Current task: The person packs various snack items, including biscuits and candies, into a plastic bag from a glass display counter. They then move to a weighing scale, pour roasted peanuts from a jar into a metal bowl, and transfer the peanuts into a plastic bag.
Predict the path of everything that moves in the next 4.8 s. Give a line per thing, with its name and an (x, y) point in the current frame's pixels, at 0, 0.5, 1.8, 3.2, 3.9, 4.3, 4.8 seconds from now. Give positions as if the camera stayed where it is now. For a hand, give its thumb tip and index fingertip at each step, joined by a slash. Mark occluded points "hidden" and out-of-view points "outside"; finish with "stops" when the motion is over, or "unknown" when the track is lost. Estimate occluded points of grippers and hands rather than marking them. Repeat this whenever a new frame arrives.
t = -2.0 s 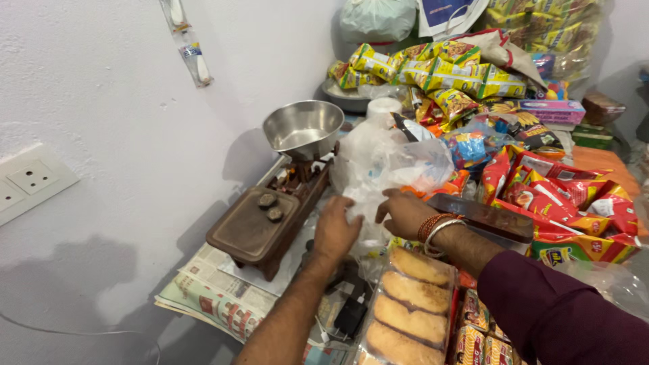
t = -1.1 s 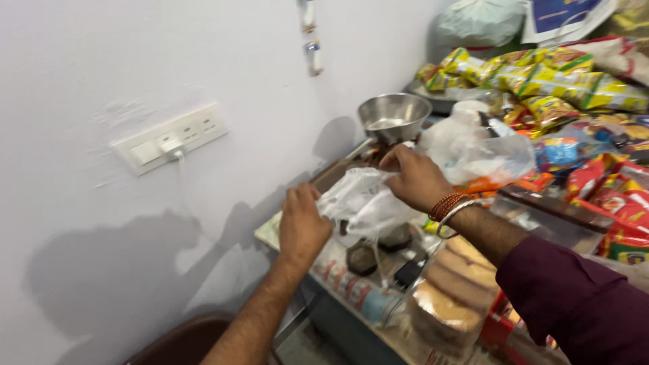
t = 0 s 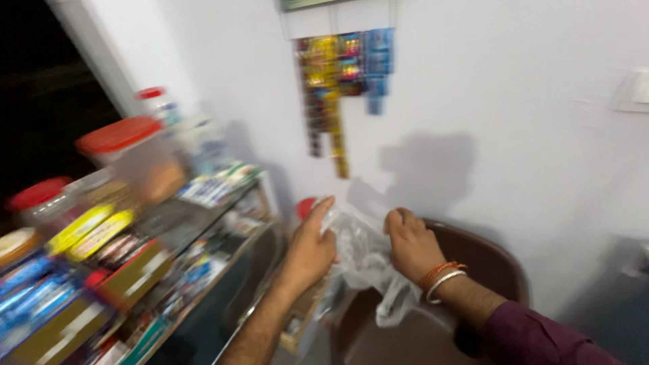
translucent white plastic bag: (363, 259) outside hidden hidden hidden hidden hidden
left hand: (329, 234)/(331, 201) outside unknown
right hand: (398, 240)/(392, 227) (166, 356)/outside unknown

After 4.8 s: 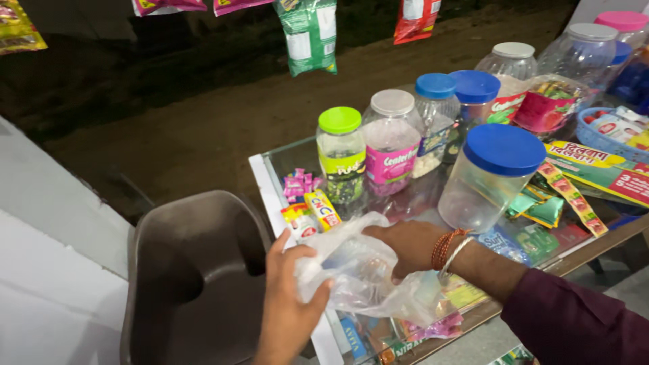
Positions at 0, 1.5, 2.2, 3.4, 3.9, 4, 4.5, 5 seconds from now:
translucent white plastic bag: (360, 272) (349, 274) (343, 270) (341, 281) (346, 282) (345, 281) (352, 265) (343, 271)
yellow CNC biscuit pack: (322, 210) (322, 210) (322, 210) (322, 210) (314, 202) (311, 191) (319, 260) (345, 248)
left hand: (323, 286)/(313, 256) (293, 304)/(304, 284) (302, 306)/(302, 261) (307, 287)/(293, 265) (311, 293)/(303, 261) (308, 292)/(301, 260) (313, 290)/(298, 252) (320, 297)/(298, 247)
right hand: (401, 282)/(367, 231) (359, 235)/(342, 232) (356, 248)/(333, 226) (347, 271)/(328, 240) (319, 224)/(311, 209) (316, 213)/(308, 198) (348, 285)/(329, 265) (368, 275)/(352, 262)

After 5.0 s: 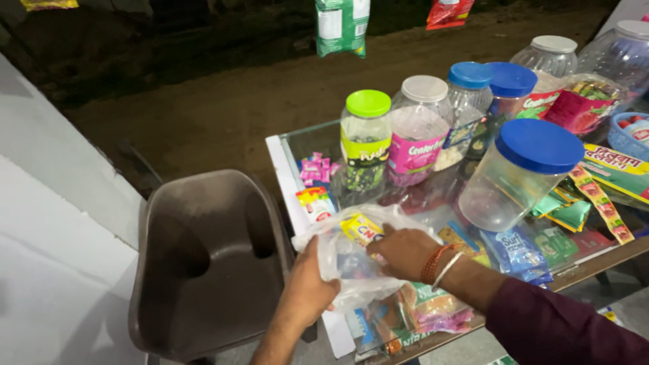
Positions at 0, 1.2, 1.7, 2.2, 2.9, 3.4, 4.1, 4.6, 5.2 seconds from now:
translucent white plastic bag: (360, 259) (356, 267) (349, 253) (347, 259) (333, 253) (343, 262) (370, 269) stops
yellow CNC biscuit pack: (365, 235) (379, 240) stops
white, red and yellow biscuit pack: (316, 206) (332, 221) (337, 252) (346, 265) stops
bunch of pink wrapped candies: (316, 169) (316, 169) (316, 169) (316, 169) (303, 170) (317, 183) (365, 212) (366, 218) (369, 199)
left hand: (335, 283)/(315, 231) (326, 273)/(313, 230) (321, 277)/(305, 230) (321, 264)/(305, 225) (316, 244)/(303, 208) (321, 258)/(309, 219) (324, 286)/(322, 237) (321, 309)/(336, 255) (330, 281)/(327, 230)
right hand: (384, 265)/(368, 251) (344, 213)/(336, 204) (351, 288)/(342, 267) (320, 197)/(317, 167) (292, 184)/(299, 164) (311, 198)/(311, 192) (373, 216)/(364, 203) (360, 239)/(352, 207) (362, 199)/(364, 198)

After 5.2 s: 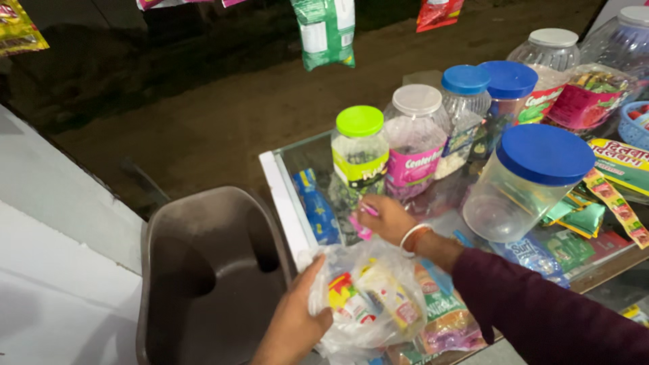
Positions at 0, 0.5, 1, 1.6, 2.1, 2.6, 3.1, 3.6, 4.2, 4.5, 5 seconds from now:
translucent white plastic bag: (365, 299) (358, 300) (361, 300) (352, 290) (346, 293) (355, 264) (360, 257) (376, 278) (365, 268) stops
yellow CNC biscuit pack: (390, 294) (390, 294) (390, 294) (390, 314) (388, 316) (392, 318) (384, 312) (385, 298) stops
bunch of pink wrapped candies: (365, 217) (342, 296) (348, 301) (340, 293) (337, 286) (349, 273) (353, 264) (362, 269) (351, 273) stops
blue and orange snack packet: (457, 256) (457, 256) (457, 256) (457, 256) (457, 256) (457, 256) (457, 256) (457, 256) (457, 256) (466, 256) (556, 301)
left hand: (328, 311)/(321, 255) (327, 307)/(319, 252) (327, 325)/(327, 266) (301, 283)/(303, 236) (297, 269)/(310, 231) (309, 242)/(314, 200) (298, 230)/(299, 198) (329, 275)/(322, 220) (486, 345)/(482, 318) (477, 310)/(477, 278) outside/(566, 322)
right hand: (358, 216)/(360, 214) (341, 276)/(342, 273) (393, 240)/(388, 235) (395, 261)/(378, 254) (390, 265)/(365, 251) (410, 174)/(411, 176) (436, 196)/(441, 205) (468, 278)/(439, 266) (514, 319)/(510, 304) (472, 276)/(467, 256) (570, 320)/(570, 313)

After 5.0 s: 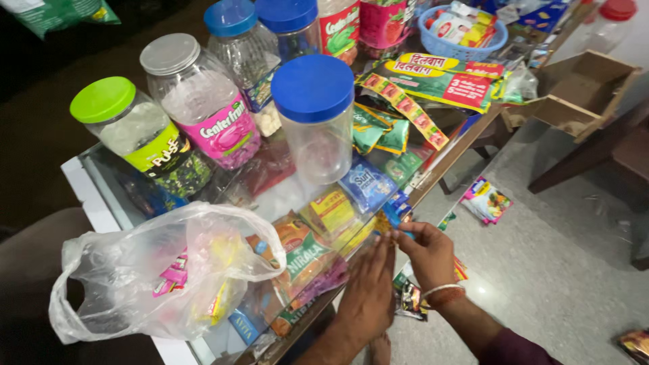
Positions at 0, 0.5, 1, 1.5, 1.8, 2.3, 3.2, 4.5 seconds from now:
translucent white plastic bag: (167, 274) (167, 274) (173, 285) (174, 300) (174, 300) (92, 326) (96, 291) (149, 290)
yellow CNC biscuit pack: (219, 279) (219, 279) (219, 279) (219, 279) (219, 279) (219, 279) (210, 297) hidden
blue and orange snack packet: (385, 223) (309, 237) (155, 255) (160, 237) (146, 241) (162, 268) (111, 320) (156, 300)
left hand: (385, 287)/(386, 242) (285, 279)/(278, 244) (117, 292)/(83, 258) (128, 276)/(141, 263) (123, 276)/(131, 260) (59, 363)/outside outside (106, 216)/(86, 225)
right hand: (398, 235)/(401, 228) (359, 219)/(348, 196) (178, 242)/(164, 236) (210, 220)/(215, 204) (190, 221)/(188, 203) (191, 246)/(180, 235) (192, 219)/(157, 219) (98, 217)/(100, 196)

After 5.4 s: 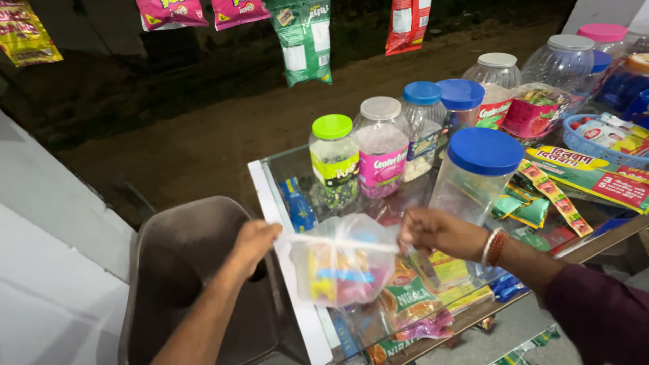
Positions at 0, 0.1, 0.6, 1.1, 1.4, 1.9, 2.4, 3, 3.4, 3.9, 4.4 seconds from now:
translucent white plastic bag: (343, 262) (343, 266) (344, 257) (344, 252) (340, 265) (341, 270) (339, 274) (334, 267) (303, 234) (267, 118) (292, 70)
blue and orange snack packet: (340, 266) (343, 269) (346, 262) (348, 256) (348, 277) (352, 278) (347, 276) (341, 275) (312, 241) (278, 132) (299, 87)
left hand: (283, 226)/(281, 238) (285, 236)/(283, 247) (305, 215)/(287, 218) (331, 222)/(325, 229) (334, 208)/(323, 215) (334, 222)/(328, 215) (327, 219)/(321, 218) (323, 240)/(310, 233) (295, 208)/(284, 203) (267, 66)/(267, 67) (280, 23)/(285, 18)
right hand: (402, 236)/(406, 240) (405, 242)/(408, 245) (376, 224)/(368, 206) (336, 196)/(336, 198) (337, 182)/(338, 190) (336, 195)/(338, 201) (336, 230)/(336, 215) (341, 224)/(344, 220) (295, 196)/(293, 189) (284, 88)/(267, 52) (300, 42)/(285, 4)

